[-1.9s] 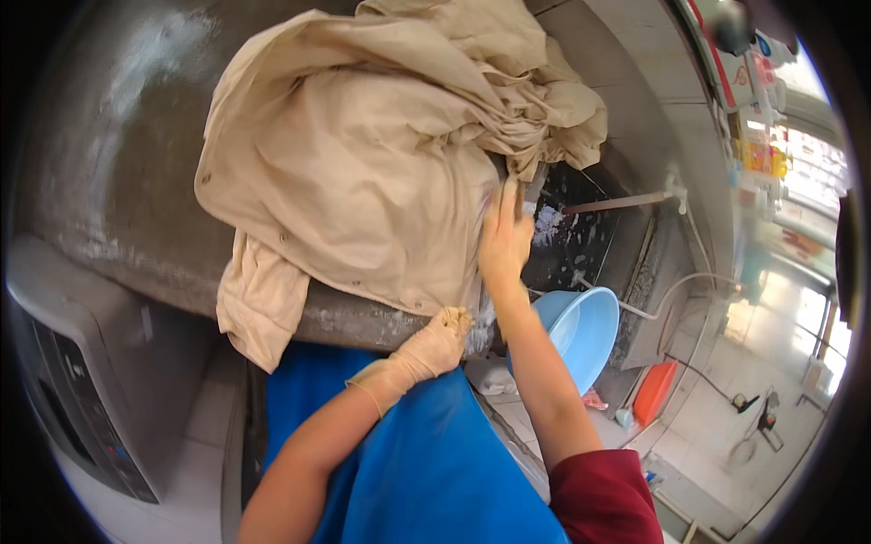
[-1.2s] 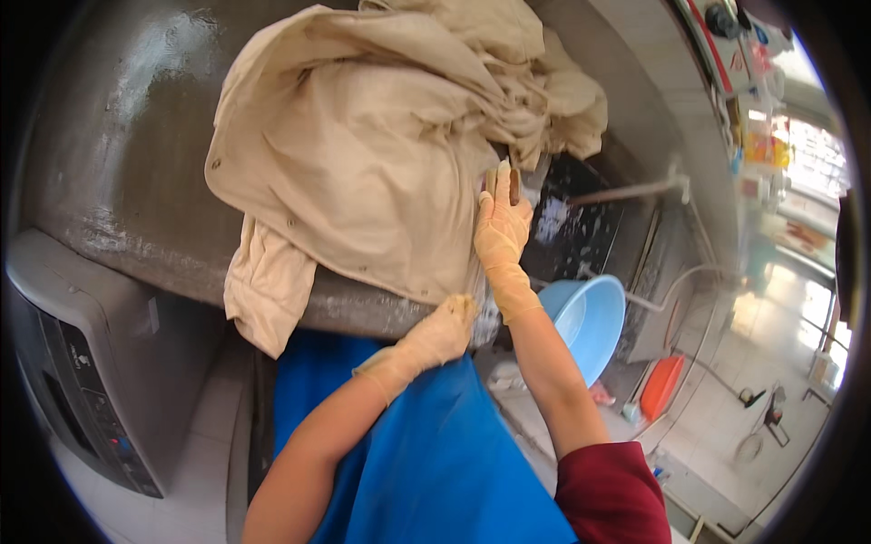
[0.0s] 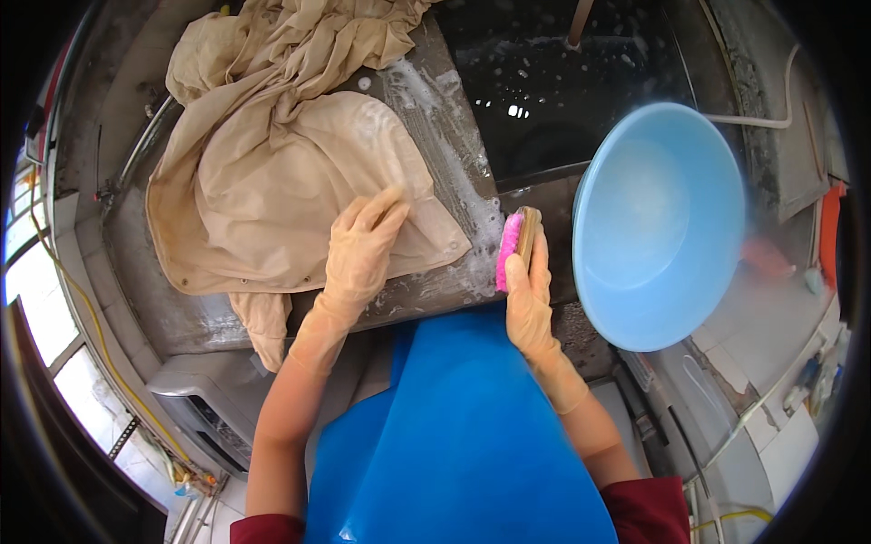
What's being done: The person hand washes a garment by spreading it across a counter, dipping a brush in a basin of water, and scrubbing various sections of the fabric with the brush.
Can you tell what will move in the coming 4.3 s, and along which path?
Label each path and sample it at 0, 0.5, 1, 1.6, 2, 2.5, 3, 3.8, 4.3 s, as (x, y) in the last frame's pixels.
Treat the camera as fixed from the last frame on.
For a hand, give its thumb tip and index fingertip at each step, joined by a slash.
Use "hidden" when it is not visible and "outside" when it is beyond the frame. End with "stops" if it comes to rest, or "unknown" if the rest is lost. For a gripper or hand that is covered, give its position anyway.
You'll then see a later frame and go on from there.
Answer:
beige jacket: (293, 163) (295, 137) (293, 151) (320, 153) (320, 153) (292, 154) (301, 136) (307, 120) (304, 127)
wooden brush with pink bristles: (519, 248) (504, 238) (499, 235) (509, 244) (634, 212) (519, 214) (379, 245) (505, 154) (482, 210)
left hand: (401, 232)/(409, 208) (451, 154)/(442, 140) (308, 234)/(292, 199) (379, 348)/(382, 335) (344, 285)/(387, 181) (334, 278)/(353, 193) (365, 285)/(377, 184) (371, 287)/(381, 186) (368, 280)/(379, 188)
right hand: (515, 260)/(518, 218) (503, 249)/(523, 210) (487, 246)/(525, 207) (503, 255)/(546, 212) (614, 221)/(655, 187) (484, 243)/(542, 191) (372, 254)/(389, 208) (458, 173)/(494, 140) (455, 218)/(512, 184)

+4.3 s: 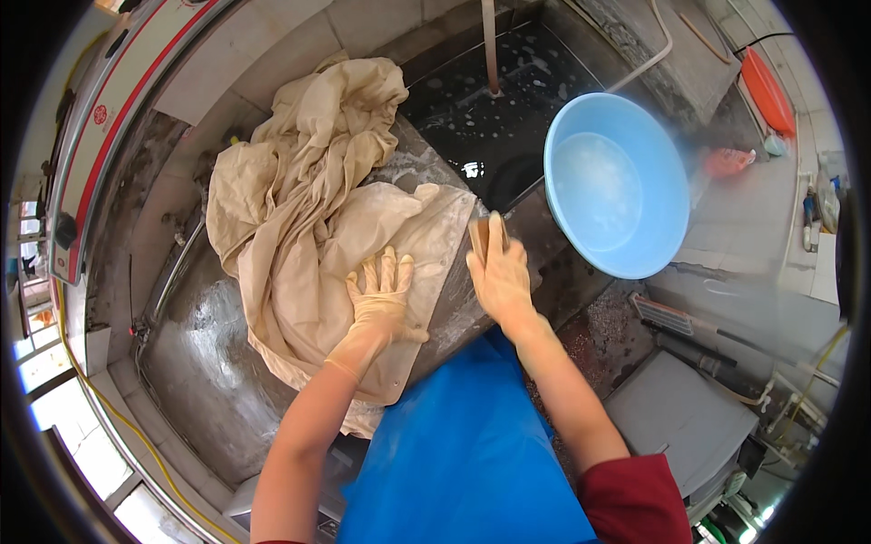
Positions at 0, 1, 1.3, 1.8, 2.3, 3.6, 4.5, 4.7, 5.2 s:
beige jacket: (327, 228) (323, 219) (326, 215) (320, 218) (317, 221) (328, 226) (307, 241) (287, 266) (157, 390)
wooden brush with pink bristles: (487, 239) (465, 194) (471, 189) (460, 222) (454, 236) (505, 246) (449, 213) (402, 207) (199, 494)
left hand: (421, 335)/(402, 259) (426, 264)/(440, 192) (424, 262)/(443, 192) (419, 249)/(441, 193) (419, 254)/(439, 195) (334, 81)/(326, 70) (319, 425)/(311, 421) (267, 440)/(269, 429) unknown
right hand: (471, 254)/(499, 212) (447, 226)/(478, 186) (446, 220)/(478, 183) (444, 242)/(474, 199) (445, 232)/(471, 196) (508, 254)/(513, 216) (443, 251)/(445, 186) (409, 248)/(395, 183) (255, 525)/(166, 462)

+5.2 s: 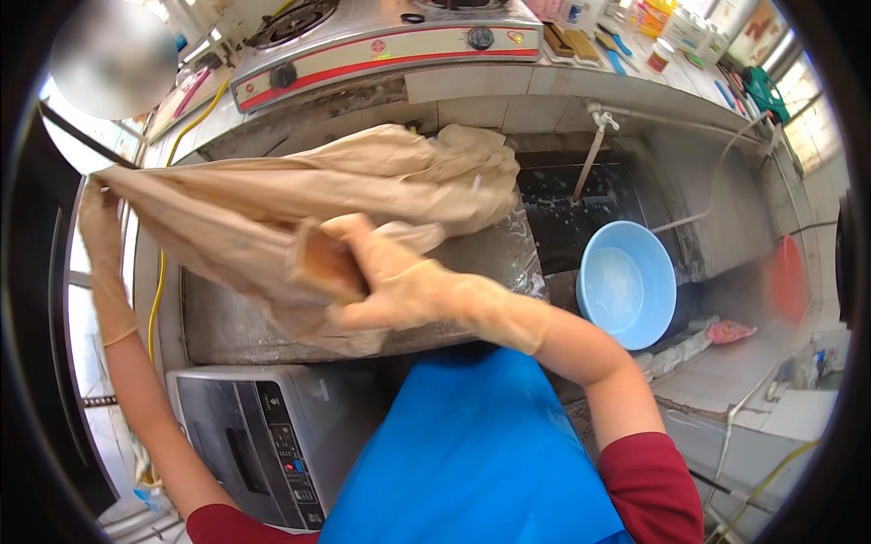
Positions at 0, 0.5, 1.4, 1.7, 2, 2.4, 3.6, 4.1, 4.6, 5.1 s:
beige jacket: (320, 204) (222, 183) (420, 257) (415, 265) (406, 258) (415, 251) (436, 251) (388, 254) (383, 264) (387, 266)
wooden brush with pink bristles: (327, 262) (317, 253) (503, 325) (499, 323) (500, 320) (519, 302) (548, 256) (512, 230) (427, 148) (427, 148)
blue-handled brush: hidden (468, 193) (446, 191) (442, 191) (447, 129) (487, 163) (487, 163) (487, 163) (473, 175) (510, 201)
right hand: (341, 312)/(327, 228) (328, 292)/(330, 219) (492, 327)/(496, 324) (489, 327)/(494, 323) (490, 324)/(496, 321) (513, 301)/(507, 308) (546, 256)/(547, 248) (523, 217)/(505, 223) (490, 190)/(486, 169) (502, 219)/(517, 225)

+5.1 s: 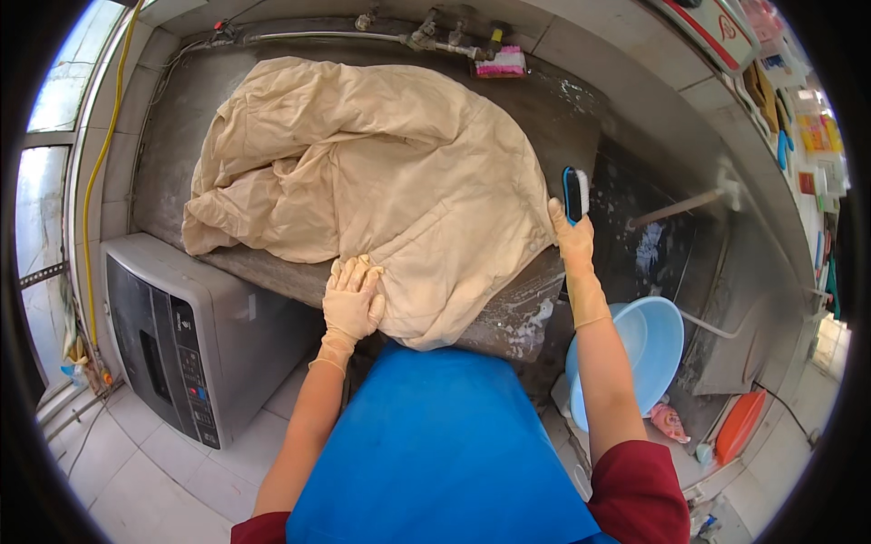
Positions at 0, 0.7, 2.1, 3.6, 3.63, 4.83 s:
beige jacket: (374, 190) (400, 194) (427, 204) (417, 190) (411, 188) (394, 182)
blue-handled brush: (574, 201) (638, 151) (605, 360) (562, 301) (562, 285) (584, 115)
left hand: (380, 296)/(376, 269) (397, 282)/(376, 254) (546, 274)/(559, 233) (387, 213)/(383, 175) (384, 208)/(376, 172) (394, 217)/(374, 184)
right hand: (548, 203)/(560, 216) (597, 153)/(598, 171) (596, 363)/(616, 359) (546, 319)/(571, 300) (547, 303)/(573, 283) (498, 81)/(517, 60)

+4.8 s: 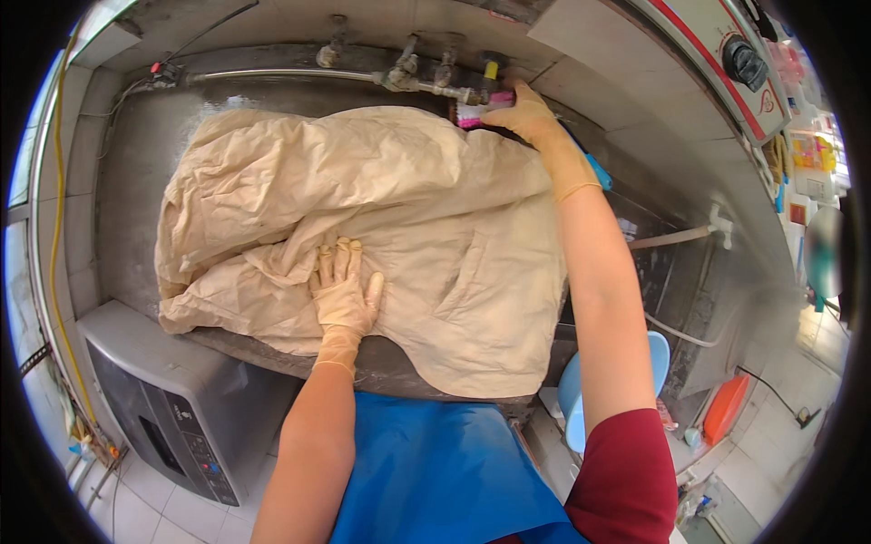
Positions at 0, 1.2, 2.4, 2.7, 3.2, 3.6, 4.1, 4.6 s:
beige jacket: (374, 238) (401, 239) (368, 255) (369, 250) (369, 244) (368, 236) (375, 232) (369, 243)
wooden brush with pink bristles: (486, 109) (605, 382) (422, 344) (415, 341) (465, 270) (436, 320) (485, 236) (449, 306)
left hand: (378, 277)/(354, 242) (365, 259)/(341, 226) (411, 383)/(429, 363) (417, 386)/(433, 364) (418, 374)/(437, 341) (417, 382)/(432, 343) (420, 382)/(431, 345) (419, 381)/(427, 349)
right hand: (485, 117)/(504, 88) (615, 376)/(613, 366) (428, 351)/(435, 313) (428, 346)/(432, 309) (458, 281)/(469, 242) (470, 260)/(478, 222) (460, 269)/(467, 231) (451, 304)/(460, 267)

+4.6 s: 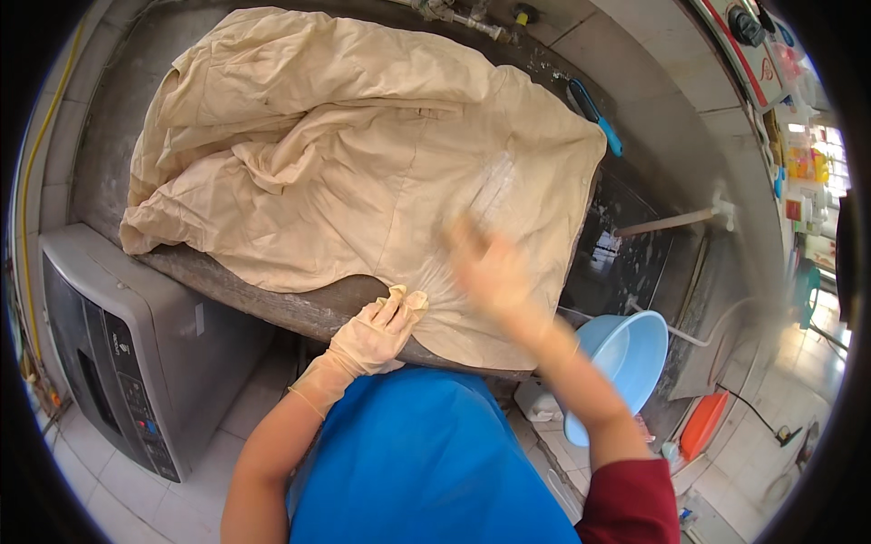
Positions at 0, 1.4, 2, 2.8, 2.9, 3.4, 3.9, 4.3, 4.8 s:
beige jacket: (374, 177) (374, 170) (381, 170) (384, 170) (377, 175) (413, 187) (411, 175) (405, 179) (434, 188)
wooden brush with pink bristles: (463, 239) (467, 212) (511, 185) (542, 212) (536, 280) (528, 340) (536, 330) (543, 339) (553, 346)
left hand: (406, 346)/(421, 305) (407, 337)/(421, 307) (403, 335)/(416, 302) (402, 330)/(419, 303) (401, 328)/(419, 303) (434, 190)/(447, 151) (398, 249)/(431, 201) (400, 261)/(434, 251) (428, 301)/(490, 243)
right hand: (457, 253)/(470, 216) (463, 245)/(465, 212) (477, 224)/(482, 189) (532, 207)/(553, 185) (547, 273)/(547, 254) (528, 342)/(544, 321) (538, 330)/(558, 311) (541, 338)/(562, 324) (540, 336)/(563, 321)

